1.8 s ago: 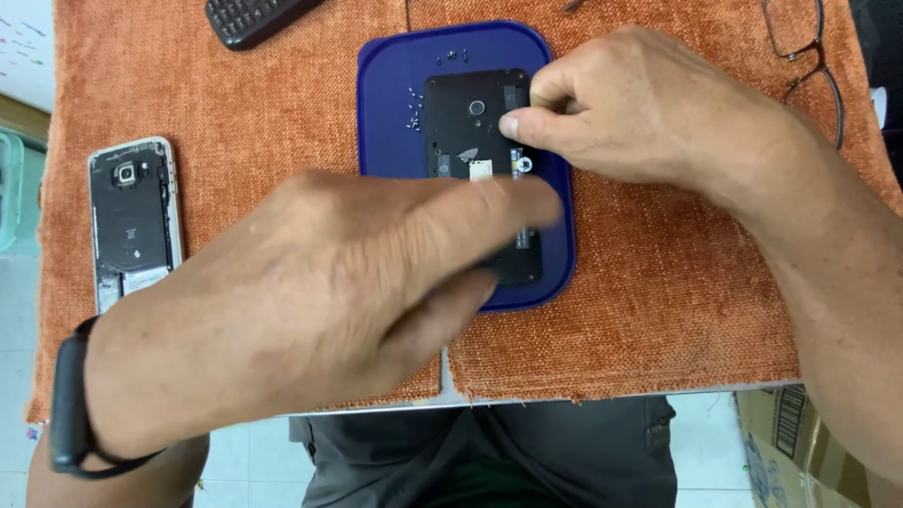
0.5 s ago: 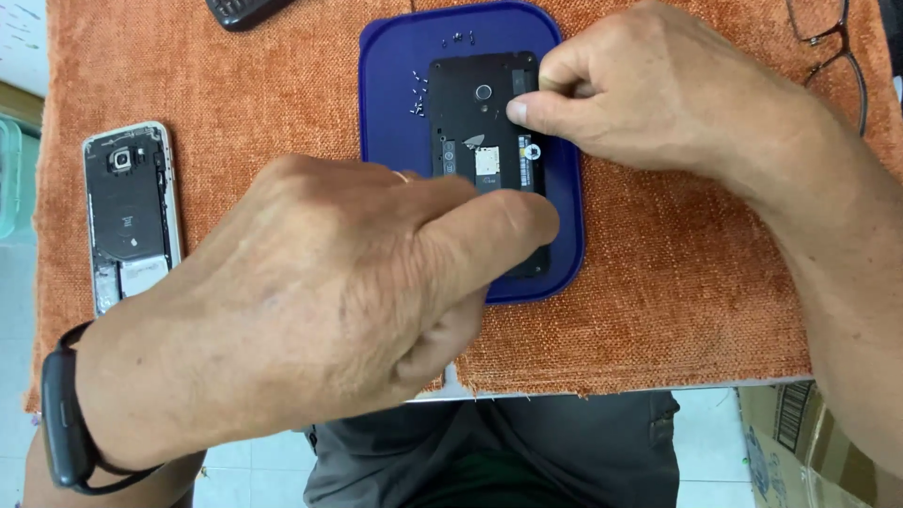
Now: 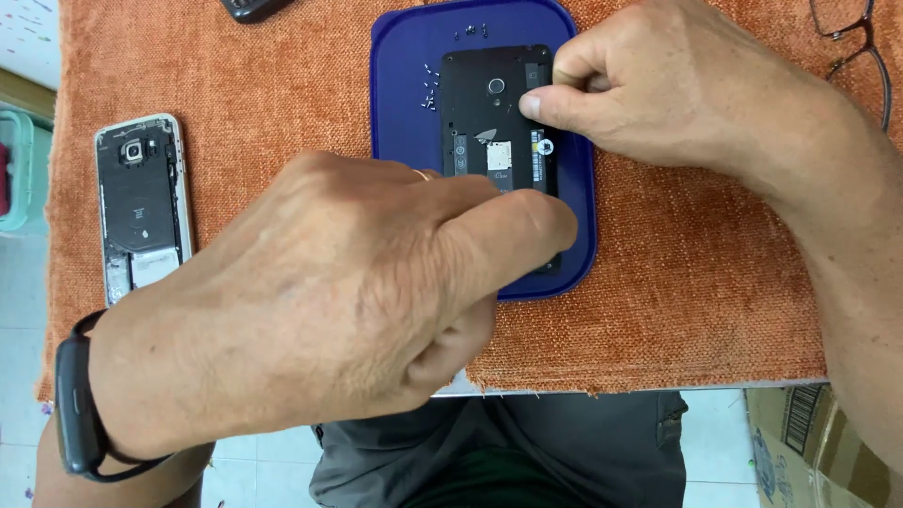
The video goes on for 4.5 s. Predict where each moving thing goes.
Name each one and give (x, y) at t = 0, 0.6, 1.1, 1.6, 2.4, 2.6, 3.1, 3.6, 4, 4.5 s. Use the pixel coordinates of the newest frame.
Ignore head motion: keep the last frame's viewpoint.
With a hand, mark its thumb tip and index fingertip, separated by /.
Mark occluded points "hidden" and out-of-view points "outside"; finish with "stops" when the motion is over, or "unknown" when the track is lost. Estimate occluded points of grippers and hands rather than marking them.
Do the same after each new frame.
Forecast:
left hand: (446, 256)/(525, 246) (449, 214)/(502, 240) (479, 234)/(565, 208) (480, 233)/(570, 198) (465, 228)/(505, 241) (420, 238)/(480, 265) (469, 216)/(512, 223) (476, 207)/(542, 216) (489, 211)/(544, 191) (438, 223)/(527, 225)
right hand: (529, 103)/(630, 113) (527, 102)/(624, 118) (526, 101)/(622, 124) (529, 101)/(624, 120) (527, 102)/(622, 125) stops

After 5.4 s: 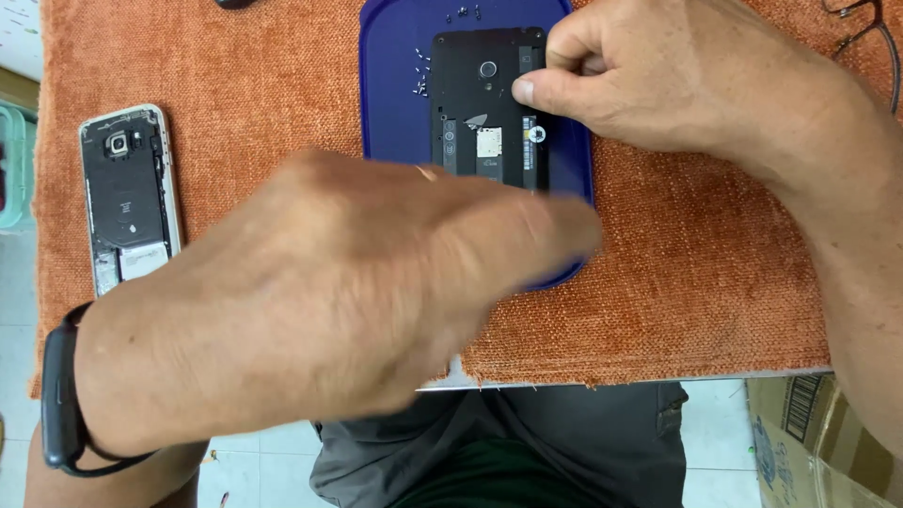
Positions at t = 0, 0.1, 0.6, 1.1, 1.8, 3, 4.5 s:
left hand: (468, 231)/(572, 232) (441, 250)/(588, 241) (466, 255)/(566, 260) (498, 207)/(521, 182) (443, 201)/(506, 204) (425, 265)/(513, 265) (411, 235)/(460, 255)

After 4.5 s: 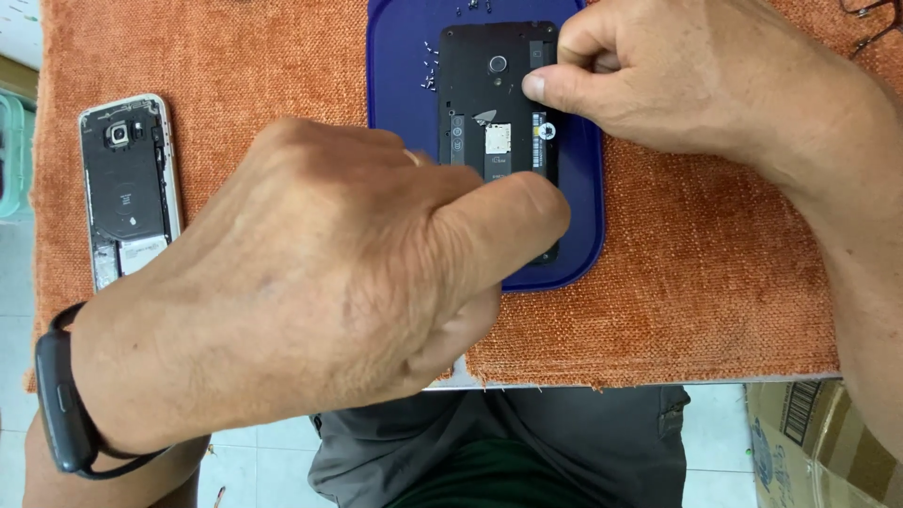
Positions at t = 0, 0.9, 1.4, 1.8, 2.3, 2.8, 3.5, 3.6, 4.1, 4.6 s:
black smartphone with back cover removed: (498, 141) (494, 140) (494, 137) (494, 137) (496, 143) (496, 143) (468, 148) stops
left hand: (419, 232)/(469, 253) (435, 173)/(513, 207) (419, 178)/(485, 207) (465, 184)/(493, 218) (426, 187)/(475, 232) (496, 242)/(535, 251) (464, 189)/(489, 211) (474, 213)/(485, 220) (407, 222)/(430, 229) (380, 233)/(417, 240)
right hand: (533, 80)/(629, 110) (538, 80)/(628, 109) (539, 77)/(629, 111) (539, 79)/(627, 109) (537, 80)/(625, 115) (535, 79)/(629, 114) (535, 83)/(622, 112) (534, 82)/(616, 118) (530, 83)/(605, 117) (532, 84)/(613, 114)

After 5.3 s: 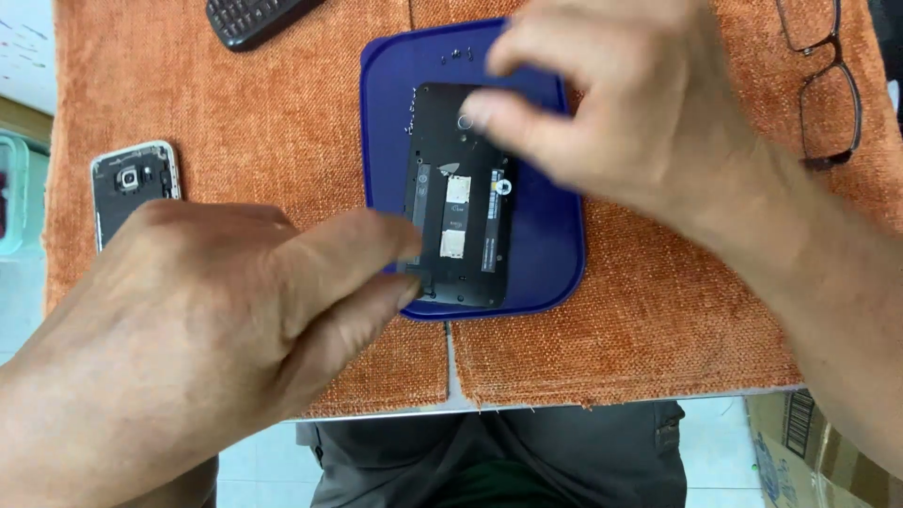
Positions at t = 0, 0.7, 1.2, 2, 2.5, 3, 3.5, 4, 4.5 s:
black smartphone with back cover removed: (459, 193) (499, 178) (501, 163) stops
brass precision screwdriver: hidden hidden hidden (493, 230) (523, 207) (489, 270) (465, 252) (493, 247) (496, 232)
left hand: (399, 292)/(399, 252) (441, 281)/(409, 300) (427, 265)/(499, 251) (543, 254)/(487, 270) (450, 288)/(414, 225) (394, 339)/(368, 293) (455, 337)/(423, 253) (454, 352)/(445, 283) (451, 351)/(452, 280)
right hand: (462, 104)/(498, 81) (455, 145)/(497, 120) (514, 104)/(566, 121) (494, 163)/(459, 117) (470, 228)/(501, 229) (458, 232)/(450, 239) (441, 240)/(385, 230) (464, 247)/(441, 232) (470, 233)/(431, 210)

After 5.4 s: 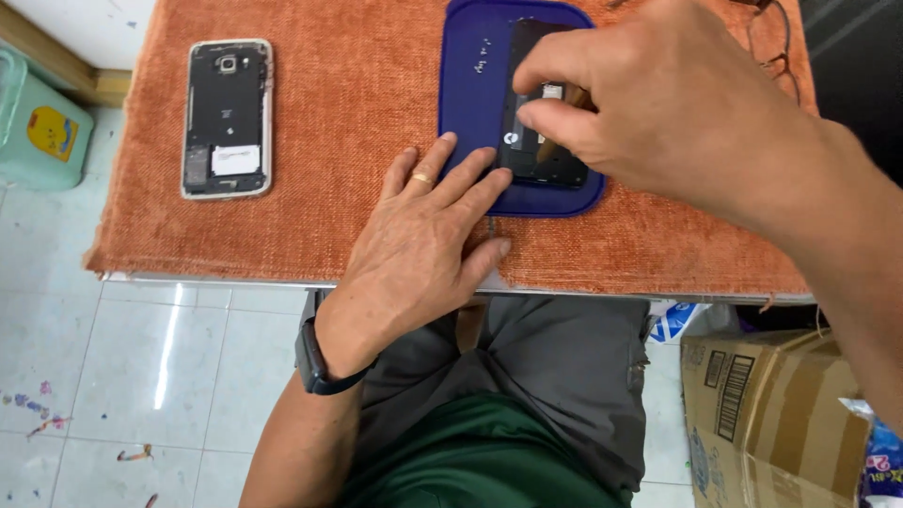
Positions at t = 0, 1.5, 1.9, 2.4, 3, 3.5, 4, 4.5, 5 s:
left hand: (506, 243)/(506, 172) (505, 245)/(509, 183) (506, 246)/(509, 185) (506, 248)/(508, 186) (506, 248)/(513, 183) (504, 245)/(510, 191) stops
right hand: (531, 110)/(530, 92) (550, 108)/(500, 91) (552, 108)/(511, 83) (549, 103)/(512, 89) (538, 88)/(527, 64) (556, 96)/(513, 84) (542, 95)/(520, 73) (543, 94)/(533, 78) (556, 96)/(525, 79)

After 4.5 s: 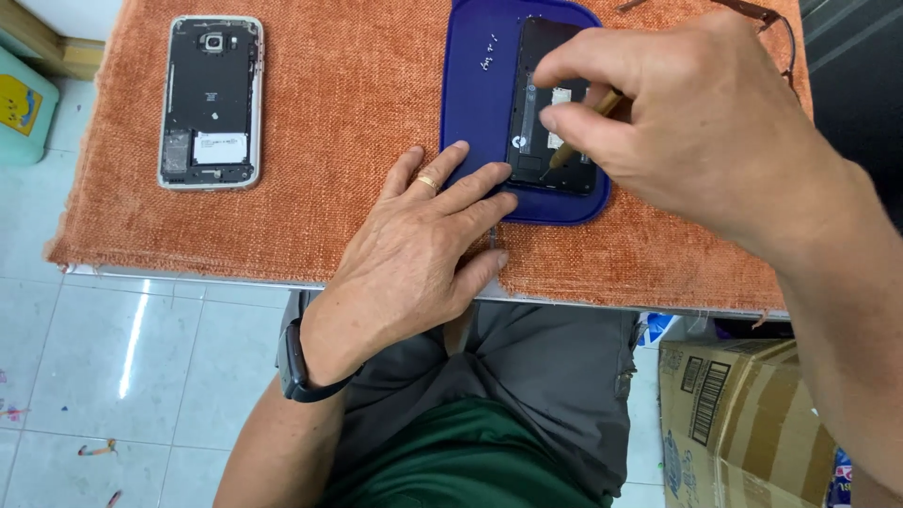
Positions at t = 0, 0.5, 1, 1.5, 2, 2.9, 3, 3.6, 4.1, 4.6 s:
brass precision screwdriver: (588, 120) (588, 123) (589, 120) (586, 127) (589, 121) (597, 127) (599, 123) (616, 129) outside outside
left hand: (502, 254)/(512, 198) (502, 254)/(512, 196) (506, 281)/(523, 203) (508, 281)/(522, 206) (510, 281)/(522, 207) (511, 281)/(522, 207) (511, 281)/(522, 207) (514, 276)/(522, 205) (464, 175)/(481, 93) (527, 5)/outside
right hand: (554, 100)/(545, 82) (568, 103)/(536, 83) (560, 110)/(531, 91) (571, 115)/(515, 93) (564, 116)/(523, 86) (563, 135)/(532, 85) (573, 119)/(541, 81) (617, 103)/(570, 73) outside outside

